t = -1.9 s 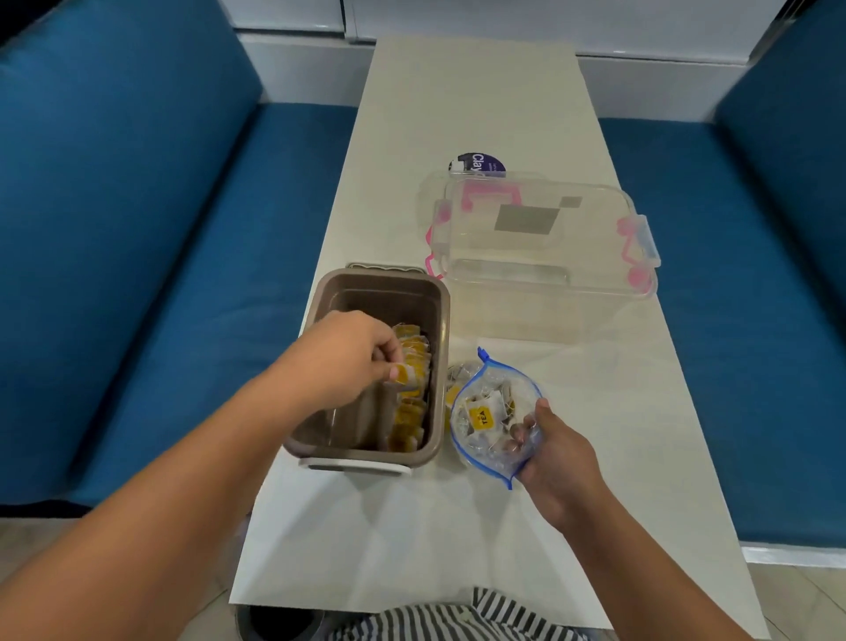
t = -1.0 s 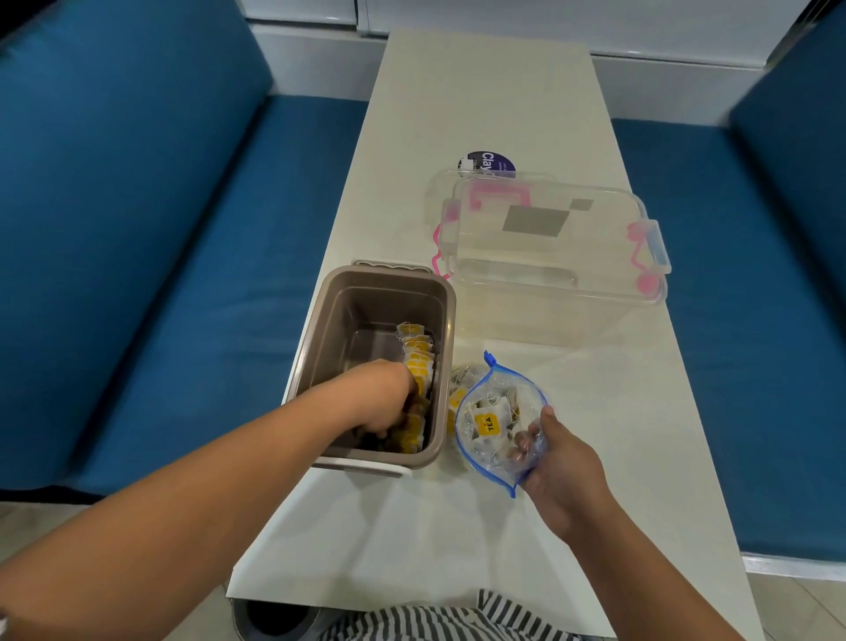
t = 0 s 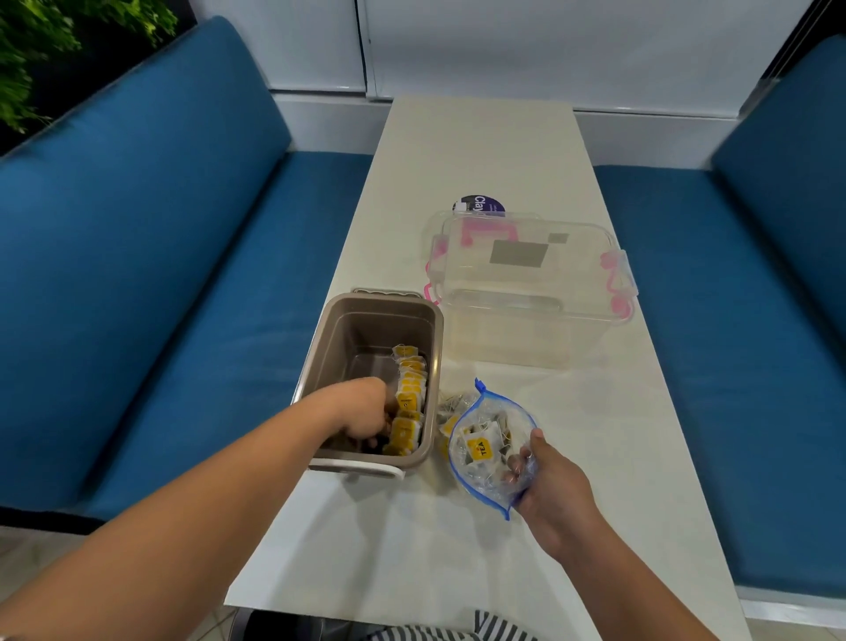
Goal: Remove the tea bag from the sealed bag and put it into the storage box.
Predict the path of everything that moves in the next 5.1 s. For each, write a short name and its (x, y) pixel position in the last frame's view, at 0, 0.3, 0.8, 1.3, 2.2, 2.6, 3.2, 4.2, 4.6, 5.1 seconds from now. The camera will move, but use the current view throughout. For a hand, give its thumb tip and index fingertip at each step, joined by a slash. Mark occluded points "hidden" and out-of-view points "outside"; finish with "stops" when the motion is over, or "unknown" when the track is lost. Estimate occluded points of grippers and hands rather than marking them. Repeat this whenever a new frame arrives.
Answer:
clear zip bag with blue seal: (490, 447) (495, 450) (495, 449) (494, 445) (492, 443) (493, 442) (493, 443) (516, 458) (517, 457) (492, 442)
tea bag with yellow tag: (481, 447) (481, 447) (481, 447) (481, 447) (481, 447) (481, 447) (481, 447) hidden hidden (457, 345)
left hand: (386, 428)/(393, 422) (388, 445)/(383, 437) (398, 453)/(383, 444) (410, 442)/(384, 429) (391, 377)/(391, 370) (392, 371)/(400, 364) (393, 453)/(386, 437) (482, 423)/(482, 432) (495, 439)/(492, 440) (455, 330)/(463, 330)

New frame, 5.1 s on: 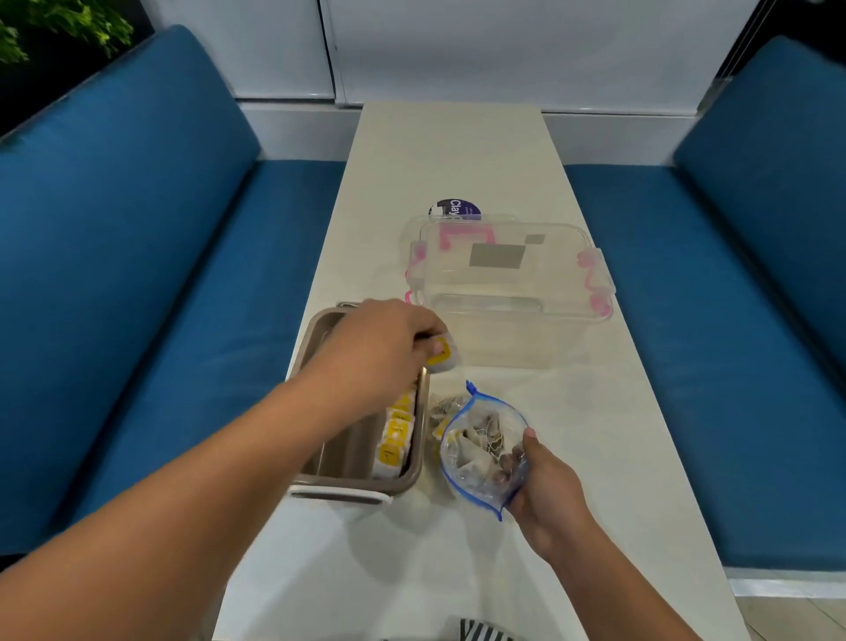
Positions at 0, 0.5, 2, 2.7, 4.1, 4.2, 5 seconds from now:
clear zip bag with blue seal: (482, 448) (479, 444) (475, 437) (483, 460) (508, 452) (509, 451) (488, 436)
tea bag with yellow tag: (442, 353) (376, 449) (389, 467) stops
tea bag with yellow tag: hidden hidden hidden hidden (528, 469) (527, 466) (407, 357)
left hand: (439, 339)/(447, 338) (379, 439)/(377, 438) (376, 437)/(386, 432) (477, 405)/(482, 405) (519, 469)/(530, 457) (518, 468)/(532, 447) (412, 362)/(394, 357)
right hand: (523, 433)/(497, 436) (512, 427)/(494, 436) (510, 422)/(503, 442) (518, 432)/(497, 445) (541, 441)/(513, 456) (542, 440)/(511, 457) (525, 421)/(517, 446)

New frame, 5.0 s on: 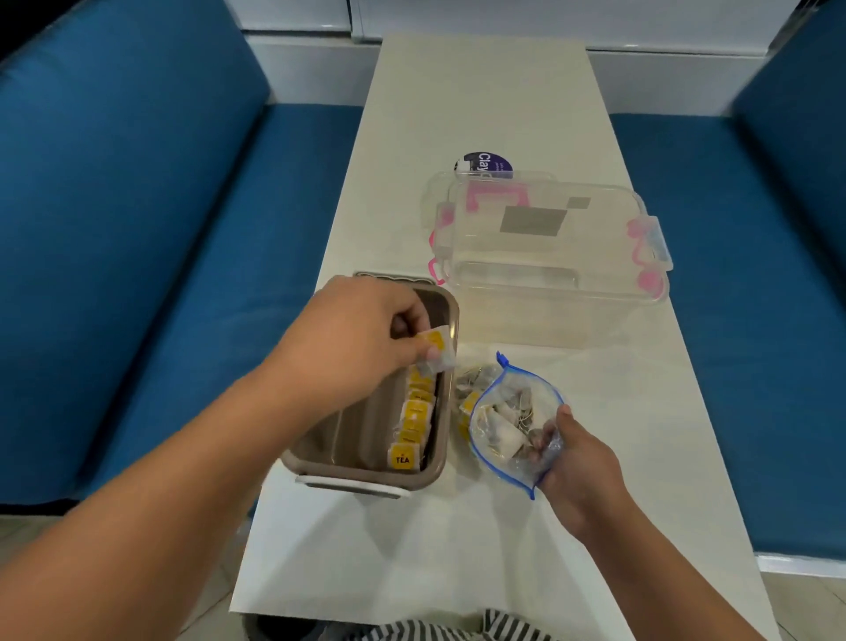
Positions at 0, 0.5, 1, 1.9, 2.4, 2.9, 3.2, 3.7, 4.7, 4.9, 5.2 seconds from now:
clear zip bag with blue seal: (514, 423) (510, 422) (511, 423) (523, 451) (556, 476) (557, 476) (554, 472) (549, 423) (509, 419) stops
tea bag with yellow tag: (436, 346) (405, 454) stops
tea bag with yellow tag: hidden hidden hidden hidden hidden (558, 479) (563, 473) (553, 429) (402, 354) (401, 352) (396, 348)
left hand: (440, 350)/(420, 343) (390, 448)/(397, 445) (397, 441)/(401, 435) (524, 393)/(524, 391) (536, 489)/(551, 472) (550, 451)/(553, 452) (553, 439)/(554, 421) (530, 418)/(557, 399) (383, 345)/(388, 348) (383, 346)/(388, 347) (385, 363)/(376, 358)
right hand: (556, 409)/(547, 436) (554, 409)/(545, 433) (552, 409)/(545, 429) (566, 428)/(549, 448) (590, 447)/(564, 473) (574, 453)/(576, 462) (571, 483)/(562, 486) (576, 428)/(556, 428) (555, 417)/(532, 426) stops

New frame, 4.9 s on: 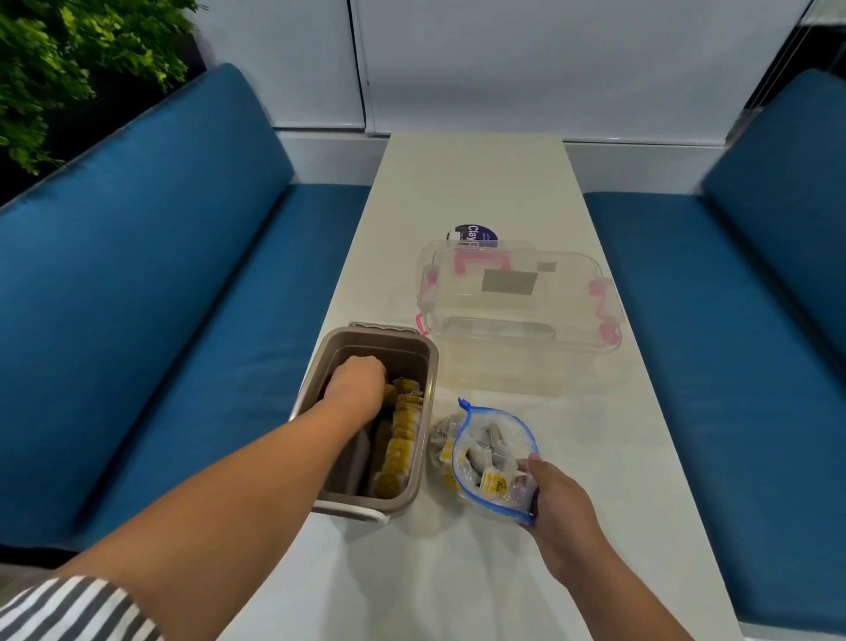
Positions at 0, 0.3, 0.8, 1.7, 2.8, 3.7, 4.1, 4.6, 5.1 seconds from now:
clear zip bag with blue seal: (489, 460) (490, 459) (493, 462) (528, 489) (526, 480) (496, 466) (497, 467) stops
tea bag with yellow tag: hidden hidden hidden hidden (525, 486) (395, 372) (384, 404) (385, 402) (388, 397)
left hand: (373, 389)/(378, 390) (375, 406)/(368, 401) (371, 407)/(369, 402) (527, 469)/(512, 477) (514, 507)/(528, 455) (391, 359)/(392, 358) (373, 395)/(378, 394) (371, 393)/(369, 385) (376, 393)/(373, 389)
right hand: (530, 460)/(509, 468) (527, 458)/(508, 465) (534, 470)/(518, 473) (547, 491)/(530, 496) (547, 481)/(528, 485) (532, 469)/(519, 469) (532, 472)/(519, 473) stops

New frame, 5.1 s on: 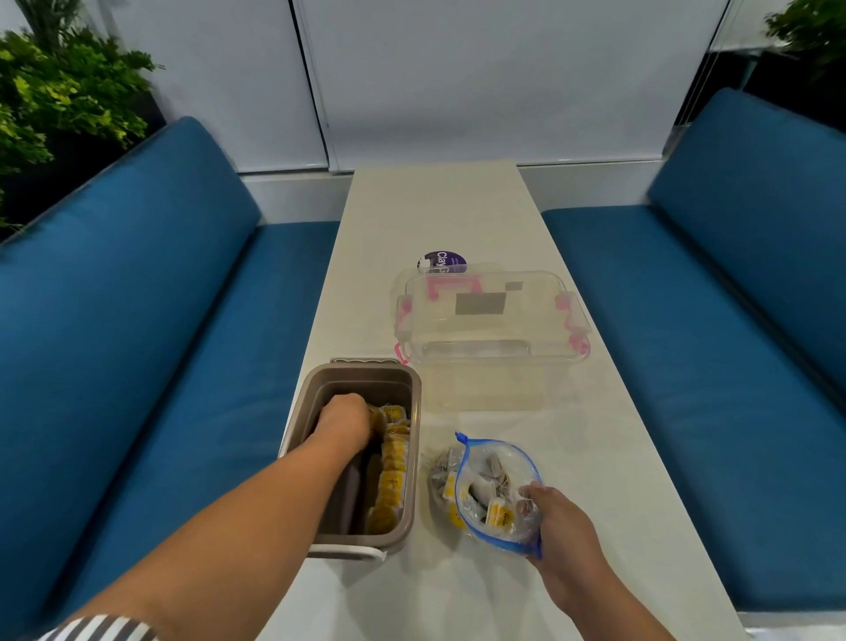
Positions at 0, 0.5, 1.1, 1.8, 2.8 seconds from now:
clear zip bag with blue seal: (492, 492) (493, 494) (486, 493) (514, 509) (529, 498)
tea bag with yellow tag: (374, 430) hidden hidden (367, 455) (367, 455)
left hand: (362, 427)/(359, 423) (361, 428)/(357, 426) (413, 399)/(410, 392) (489, 501)/(486, 499) (529, 492)/(531, 466)
right hand: (528, 492)/(512, 495) (526, 497)/(512, 497) (519, 497)/(507, 499) (543, 498)/(526, 506) (553, 480)/(537, 487)

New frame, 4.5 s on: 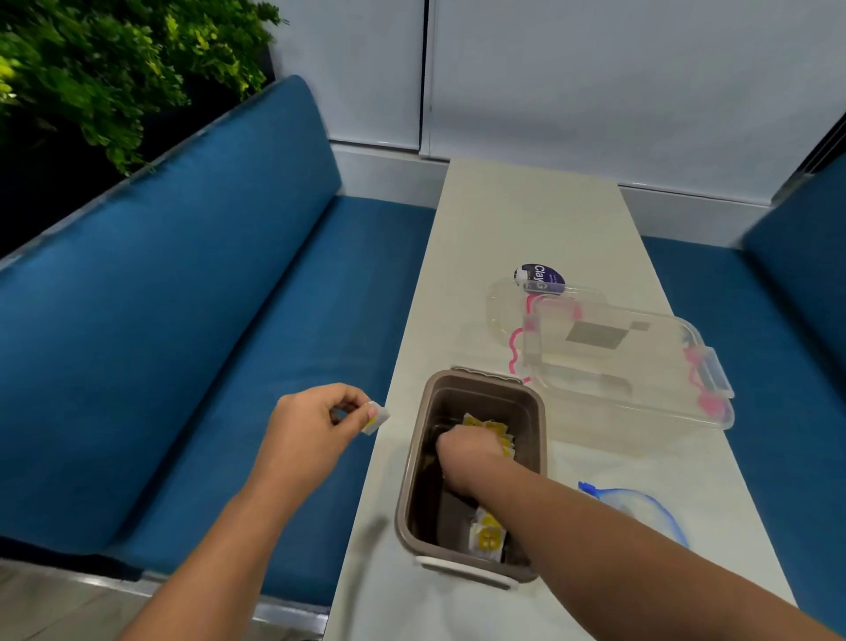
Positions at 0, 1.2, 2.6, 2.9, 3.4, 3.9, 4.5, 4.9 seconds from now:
clear zip bag with blue seal: (637, 518) (637, 518) (637, 518) (637, 518) (637, 518) (637, 518) (637, 518) (632, 554)
tea bag with yellow tag: hidden (461, 444) (485, 441) hidden hidden hidden hidden hidden
tea bag with yellow tag: (374, 418) (360, 438) (482, 413) (479, 446) (482, 440) stops
left hand: (372, 408)/(371, 415) (357, 424)/(354, 434) (472, 399)/(475, 402) (466, 436)/(471, 442) (471, 422)/(478, 427) (480, 416)/(487, 410) (665, 484)/(668, 474) (646, 556)/(641, 556)
right hand: (461, 466)/(455, 457) (480, 421)/(473, 423) (521, 402)/(527, 386) (527, 436)/(540, 411) (530, 438)/(542, 409) (530, 436)/(544, 409) (671, 488)/(668, 477) (664, 566)/(679, 566)

